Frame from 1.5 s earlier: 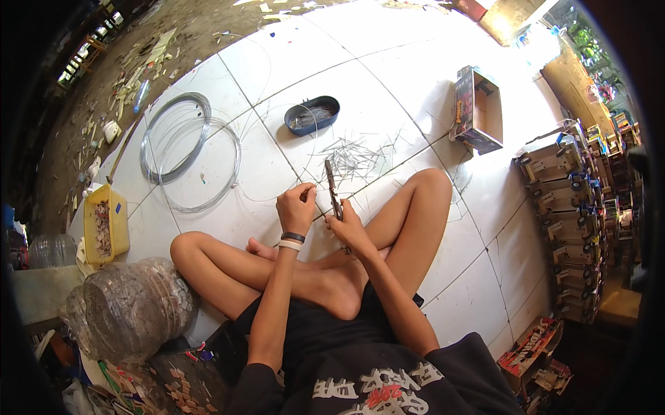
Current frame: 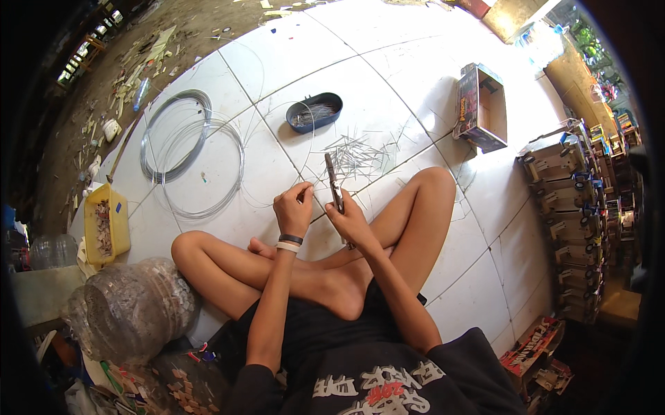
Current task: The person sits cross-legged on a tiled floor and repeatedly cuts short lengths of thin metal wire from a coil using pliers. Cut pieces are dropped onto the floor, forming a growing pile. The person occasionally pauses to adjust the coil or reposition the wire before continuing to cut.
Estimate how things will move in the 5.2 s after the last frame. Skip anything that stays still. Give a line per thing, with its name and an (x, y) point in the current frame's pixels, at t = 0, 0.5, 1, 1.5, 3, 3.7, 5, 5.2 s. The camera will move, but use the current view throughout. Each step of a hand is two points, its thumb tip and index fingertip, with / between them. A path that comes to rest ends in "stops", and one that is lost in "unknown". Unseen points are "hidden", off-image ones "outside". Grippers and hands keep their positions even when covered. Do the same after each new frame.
long-handled metal pliers: (337, 195) (337, 199) (334, 200) (334, 199) (340, 208) (332, 208) (319, 209) (315, 213)
loose coil of thin wire: (203, 168) (202, 168) (202, 169) (202, 169) (188, 148) (189, 148) (207, 146) (210, 148)
left hand: (310, 187)/(309, 186) (313, 188)/(312, 186) (313, 185)/(312, 183) (312, 187)/(311, 185) (152, 207)/(157, 201) (153, 217)/(156, 210) (189, 190)/(195, 188) (190, 190)/(197, 189)
right hand: (327, 205)/(333, 194) (328, 213)/(335, 192) (326, 215)/(331, 195) (326, 216)/(333, 197) (331, 213)/(333, 206) (326, 221)/(327, 197) (318, 224)/(319, 198) (315, 225)/(316, 198)

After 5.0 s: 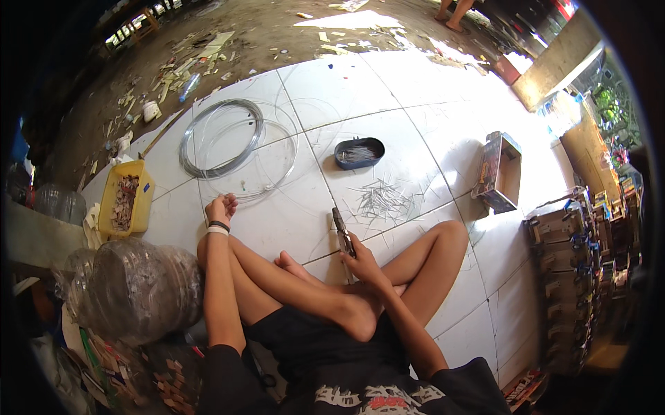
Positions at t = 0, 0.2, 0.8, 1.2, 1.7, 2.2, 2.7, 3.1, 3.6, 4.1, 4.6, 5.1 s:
loose coil of thin wire: (249, 158) (252, 160) (254, 158) (254, 160) (250, 156) (238, 149) (250, 154) (247, 151) (248, 154) (239, 146) (239, 150) (238, 153)
left hand: (221, 194)/(228, 193) (223, 194)/(230, 195) (223, 197)/(228, 203) (228, 199)/(235, 204) (231, 196)/(238, 200) (228, 192)/(231, 197) (229, 192)/(232, 197) (229, 191)/(231, 197) (228, 191)/(232, 196) (228, 191)/(230, 196) (218, 184)/(215, 181) (226, 179)/(199, 176)
right hand: (341, 254)/(346, 231) (338, 254)/(344, 230) (345, 178)/(355, 170) (341, 179)/(343, 180) (296, 130)/(298, 132) (296, 99)/(291, 90) (313, 154)/(308, 142) (337, 203)/(340, 196) (289, 141)/(317, 119) (215, 132)/(227, 111) (229, 139)/(259, 148) (254, 170)/(263, 152)

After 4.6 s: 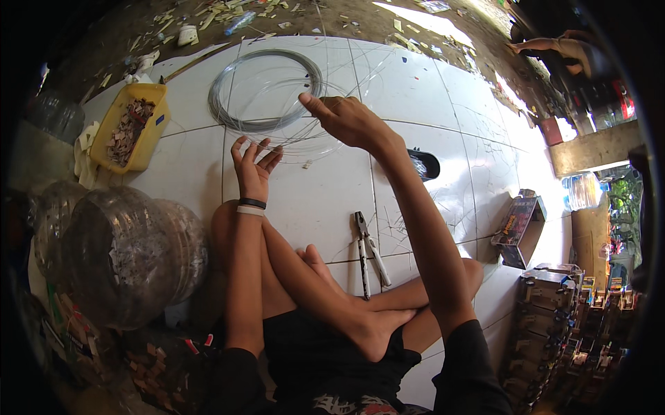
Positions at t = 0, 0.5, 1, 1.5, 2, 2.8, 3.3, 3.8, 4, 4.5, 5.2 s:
loose coil of thin wire: (296, 114) (296, 118) (291, 117) (305, 117) (306, 121) (310, 120) (308, 122) (314, 129) (317, 128) stops
left hand: (252, 143)/(248, 138) (270, 143)/(233, 127) (258, 131)/(260, 141) (251, 131)/(256, 141) (246, 134)/(248, 137) (265, 135)/(237, 125) (274, 139)/(239, 125) (280, 149)/(252, 123) (281, 152)/(256, 123) (280, 156)/(269, 125) (262, 151)/(260, 121)
right hand: (300, 99)/(323, 121) (316, 148)/(326, 128) (311, 127)/(279, 99) (353, 138)/(345, 136) (379, 123)/(372, 129) (366, 128)/(369, 120) (378, 134)/(378, 121) (389, 137)/(387, 129) (391, 143)/(389, 134) (392, 143)/(391, 133) (391, 147)/(394, 136)

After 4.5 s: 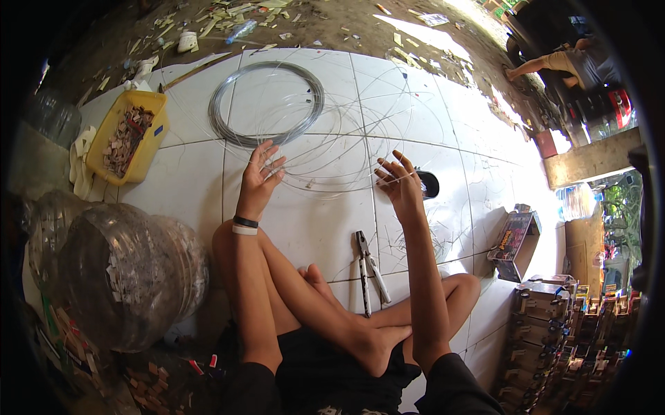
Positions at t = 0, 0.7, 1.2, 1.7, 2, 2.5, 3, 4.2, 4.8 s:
loose coil of thin wire: (322, 145) (322, 145) (317, 152) (317, 154) (316, 153) (311, 157) (314, 156) (314, 154) (311, 159)
left hand: (282, 174)/(271, 141) (265, 169)/(262, 137) (256, 157)/(264, 143) (244, 153)/(257, 147) (237, 149)/(251, 145) (227, 153)/(236, 153) (222, 153)/(245, 151) (222, 153)/(240, 143) (227, 156)/(229, 152)
right hand: (394, 162)/(393, 152) (393, 167)/(396, 155) (389, 169)/(392, 156) (377, 174)/(379, 166) (376, 177)/(378, 168) (373, 180)/(378, 171) (407, 189)/(394, 182) (453, 156)/(443, 147) (481, 161)/(476, 148)

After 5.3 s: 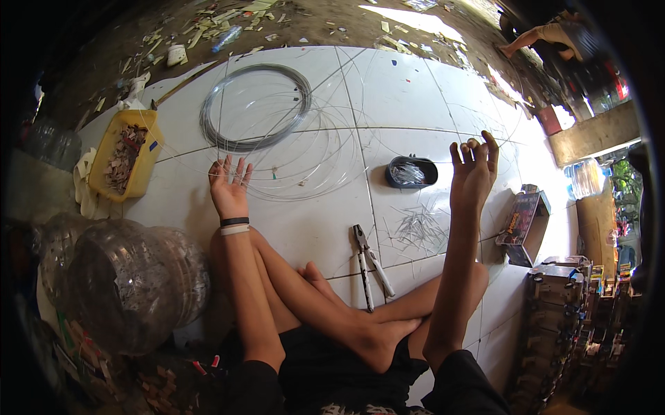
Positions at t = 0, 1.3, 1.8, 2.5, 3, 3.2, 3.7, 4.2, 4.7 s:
loose coil of thin wire: (296, 154) (294, 154) (297, 154) (280, 134) (282, 127) (287, 122) (285, 126) (296, 132) (299, 143)
left hand: (219, 166)/(220, 161) (225, 163)/(234, 164) (229, 162)/(248, 166) (222, 166)/(244, 161) (233, 169)/(242, 164) (248, 166)/(257, 163) (274, 169)/(282, 167) (215, 139)/(221, 134) (205, 129)/(200, 132)
right hand: (483, 145)/(482, 133) (419, 139)/(413, 125) (392, 159)/(407, 118) (372, 170)/(377, 150) (354, 183)/(354, 166) (324, 204)/(317, 186) (307, 176)/(305, 169) (327, 178)/(323, 175) (336, 187)/(334, 186)

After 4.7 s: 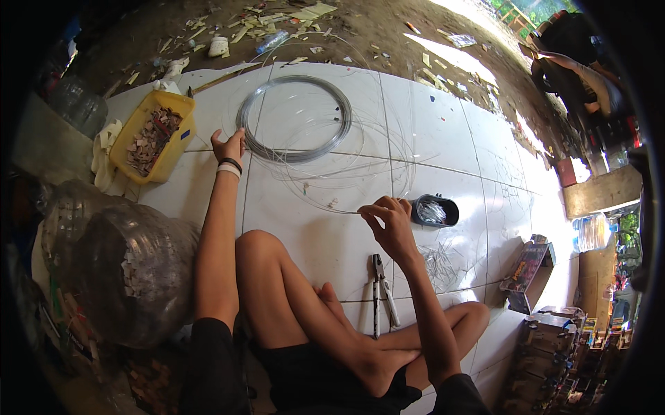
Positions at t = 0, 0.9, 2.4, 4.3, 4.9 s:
loose coil of thin wire: (335, 164) (346, 169) (363, 253) (323, 183) (318, 175)
left hand: (239, 129)/(234, 131) (200, 41)/(207, 33) unknown
right hand: (365, 215)/(363, 213) (367, 227)/(358, 219) (452, 231)/(464, 214) (557, 322)/(560, 307) (536, 361)/(538, 353)

